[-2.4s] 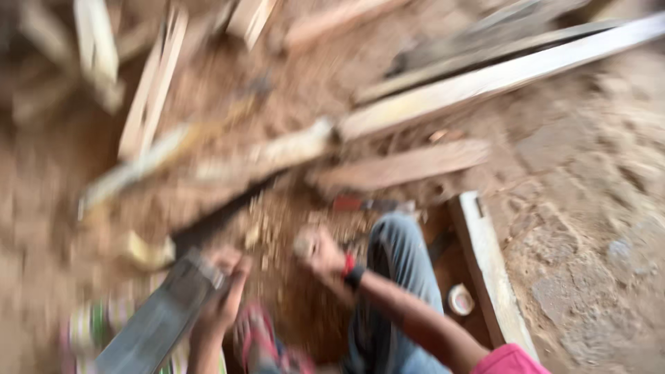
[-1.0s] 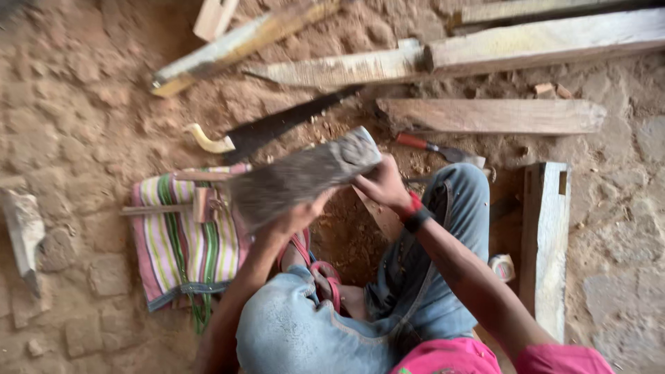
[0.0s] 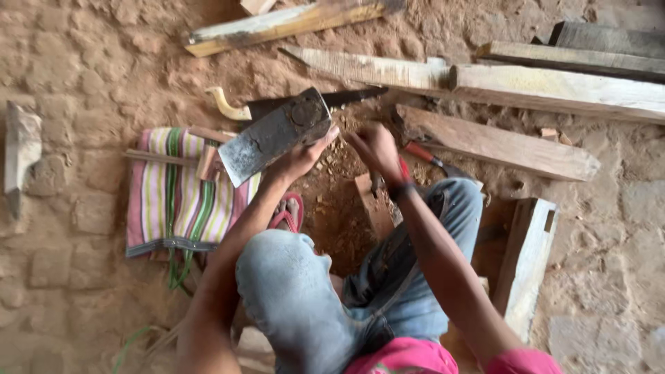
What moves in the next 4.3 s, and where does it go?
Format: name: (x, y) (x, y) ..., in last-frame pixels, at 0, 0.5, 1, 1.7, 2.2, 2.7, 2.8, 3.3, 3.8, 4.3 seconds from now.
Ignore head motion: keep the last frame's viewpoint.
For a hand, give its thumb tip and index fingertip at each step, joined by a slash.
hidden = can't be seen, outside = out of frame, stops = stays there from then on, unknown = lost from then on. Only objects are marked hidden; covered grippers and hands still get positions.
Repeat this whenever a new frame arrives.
steel-headed adze with dark wooden handle: (279, 137) (270, 147) (264, 157) (280, 168) (273, 162) (261, 155) (264, 149) (255, 155) (255, 148) (263, 162)
chisel with round wooden handle: (372, 154) (367, 146) (390, 193) (397, 193) (377, 161) (393, 192) (373, 159) (403, 212) (402, 192) (364, 150)
left hand: (336, 134)/(342, 133) (326, 141)/(326, 146) (326, 148)/(328, 140) (328, 165)/(340, 153) (332, 152)/(331, 143) (326, 146)/(315, 119) (324, 137)/(332, 127) (320, 145)/(313, 146) (312, 129)/(309, 133) (323, 141)/(306, 148)
right hand: (343, 141)/(360, 157) (341, 125)/(343, 124) (368, 198)/(375, 194) (379, 191)/(386, 197) (359, 153)/(357, 156) (380, 191)/(382, 181) (355, 149)/(360, 144) (382, 205)/(391, 218) (384, 183)/(391, 195) (340, 120)/(348, 116)

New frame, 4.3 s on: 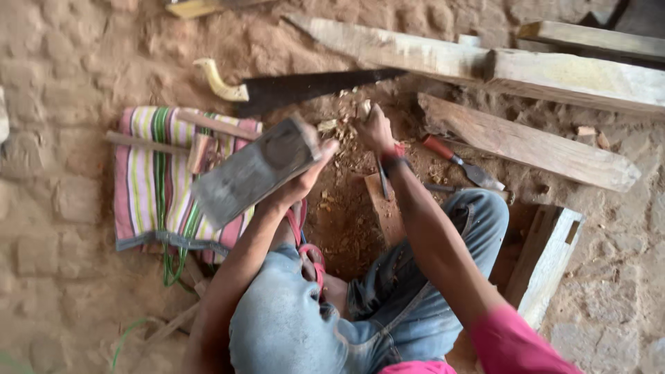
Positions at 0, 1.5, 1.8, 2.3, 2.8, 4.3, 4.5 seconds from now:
steel-headed adze with dark wooden handle: (260, 169) (244, 178) (78, 185) (138, 105) (328, 136) (247, 133) (146, 246)
chisel with round wooden handle: (374, 143) (385, 171) (383, 175) (375, 171) (377, 175) (374, 181) (372, 184)
left hand: (331, 146)/(310, 152) (334, 164)/(318, 161) (187, 164)/(163, 136) (297, 153)/(294, 153) (346, 176)/(343, 178) (335, 165)/(328, 144) (276, 202)/(283, 175)
right hand: (349, 107)/(358, 103) (366, 177)/(378, 146) (361, 179)/(371, 159) (357, 179)/(368, 145) (361, 181)/(372, 143) (357, 189)/(366, 149) (355, 194)/(364, 157)

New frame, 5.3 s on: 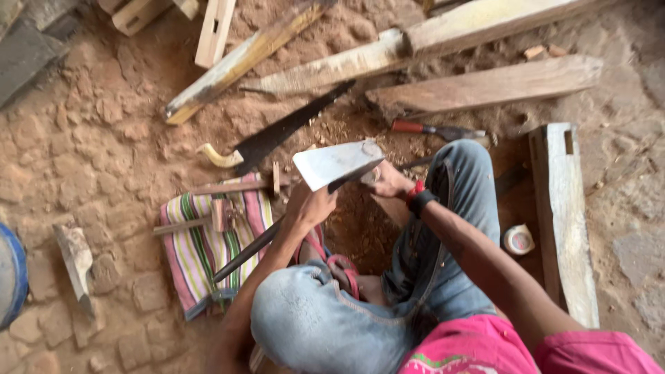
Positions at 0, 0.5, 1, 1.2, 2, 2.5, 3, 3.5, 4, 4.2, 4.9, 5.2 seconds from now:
steel-headed adze with dark wooden handle: (332, 169) (330, 167) (335, 168) (311, 176) (295, 190) (307, 223) (297, 241) (271, 236) (272, 230) (277, 226) (271, 212) (85, 238)
chisel with round wooden handle: (372, 177) (371, 175) (373, 175) (372, 170) (364, 156) (345, 139) (386, 151) (373, 153) (365, 147) (377, 139) (358, 164) (367, 159)
left hand: (334, 186)/(330, 180) (336, 189)/(330, 175) (334, 191)/(327, 182) (323, 180)/(327, 168) (329, 169)/(329, 168) (332, 194)/(329, 192) (331, 187)/(325, 185) (320, 183)/(312, 183) (320, 182)/(307, 183) (324, 179)/(309, 180) (324, 173)/(313, 176) (147, 203)/(159, 199)
right hand: (352, 190)/(343, 162) (352, 190)/(351, 154) (355, 183)/(355, 160) (350, 180)/(354, 170) (346, 154)/(357, 155) (305, 122)/(314, 118) (366, 153)/(371, 144) (352, 158)/(363, 159) (343, 150)/(354, 152) (357, 132)/(369, 142) (351, 170)/(353, 162) (352, 171)/(353, 166)

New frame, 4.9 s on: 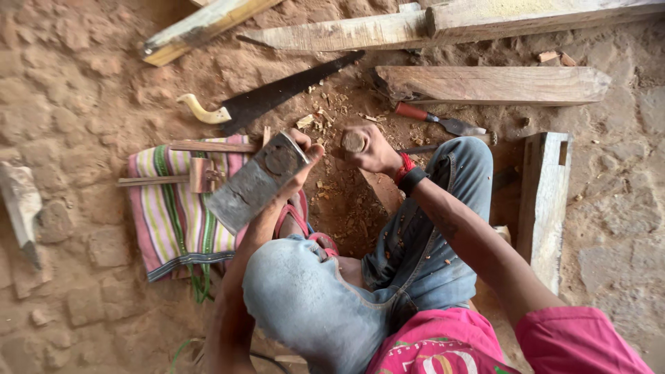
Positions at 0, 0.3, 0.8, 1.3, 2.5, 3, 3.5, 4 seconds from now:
steel-headed adze with dark wooden handle: (260, 181) (49, 183) (291, 125) (322, 158) (82, 147) (291, 127) (309, 141) (295, 131)
chisel with round wooden handle: (355, 143) (365, 139) (357, 147) (365, 153) (360, 155) (360, 152) (362, 153) (369, 152)
left hand: (323, 148)/(310, 149) (133, 151)/(146, 148) (326, 158)/(320, 147) (315, 165)/(310, 148) (125, 158)/(147, 128) (313, 151)/(313, 145) (322, 158)/(320, 145) (326, 147)/(323, 132)
right hand: (348, 148)/(350, 141) (348, 150)/(350, 145) (343, 158)/(347, 125) (346, 159)/(342, 128) (342, 161)/(347, 133) (344, 160)/(346, 129) (346, 161)/(341, 134) (351, 157)/(353, 124)

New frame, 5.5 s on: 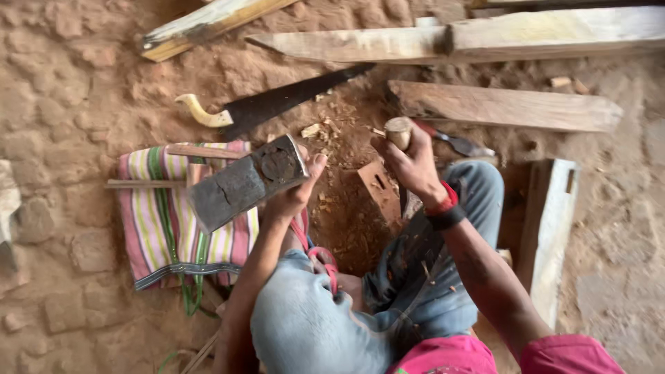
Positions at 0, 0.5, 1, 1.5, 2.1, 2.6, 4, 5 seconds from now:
steel-headed adze with dark wooden handle: (249, 183) (247, 180) (243, 179) (244, 182) (330, 147) (96, 117) (205, 214) (297, 171)
chisel with round wooden handle: (397, 137) (387, 136) (356, 155) (366, 151) (372, 160) (363, 162) (364, 166) (376, 167)
left hand: (321, 162)/(312, 166) (315, 159)/(303, 169) (314, 158)/(300, 169) (318, 162)/(308, 173) (336, 178)/(329, 173) (69, 218)/(92, 184) (316, 152)/(319, 136) (331, 178)/(334, 168)
right hand: (381, 139)/(387, 134) (364, 138)/(374, 146) (348, 169)/(360, 167) (351, 162)/(361, 130) (353, 173)/(350, 146) (348, 174)/(351, 143) (352, 177)/(349, 156) (360, 162)/(356, 159)

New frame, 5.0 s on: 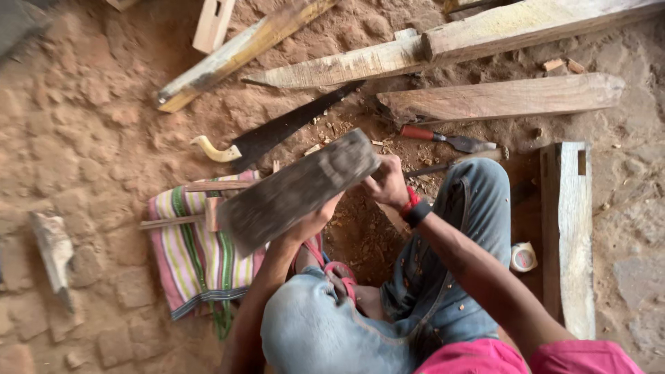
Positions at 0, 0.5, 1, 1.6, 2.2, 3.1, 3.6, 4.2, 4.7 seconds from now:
steel-headed adze with dark wooden handle: (301, 191) (304, 219) (278, 199) (263, 186) (258, 196) (109, 141) (84, 182) (296, 146) (313, 192)
chisel with round wooden handle: (376, 177) (340, 132) (370, 164) (382, 146) (358, 167) (375, 171) (365, 172) (365, 172) (370, 177)
left hand: (334, 193)/(336, 183) (336, 199)/(335, 190) (335, 184)/(337, 173) (323, 167)/(323, 184) (317, 171)/(312, 192) (82, 264)/(80, 237) (232, 192)/(230, 185) (331, 187)/(328, 183) (330, 195)/(322, 190)
right hand: (360, 174)/(356, 172) (310, 115)/(324, 119) (356, 176)/(356, 171) (362, 151)/(373, 154) (357, 177)/(356, 171) (361, 185)/(364, 175) (352, 185)/(354, 174) (355, 188)/(349, 166) (359, 189)/(345, 164)

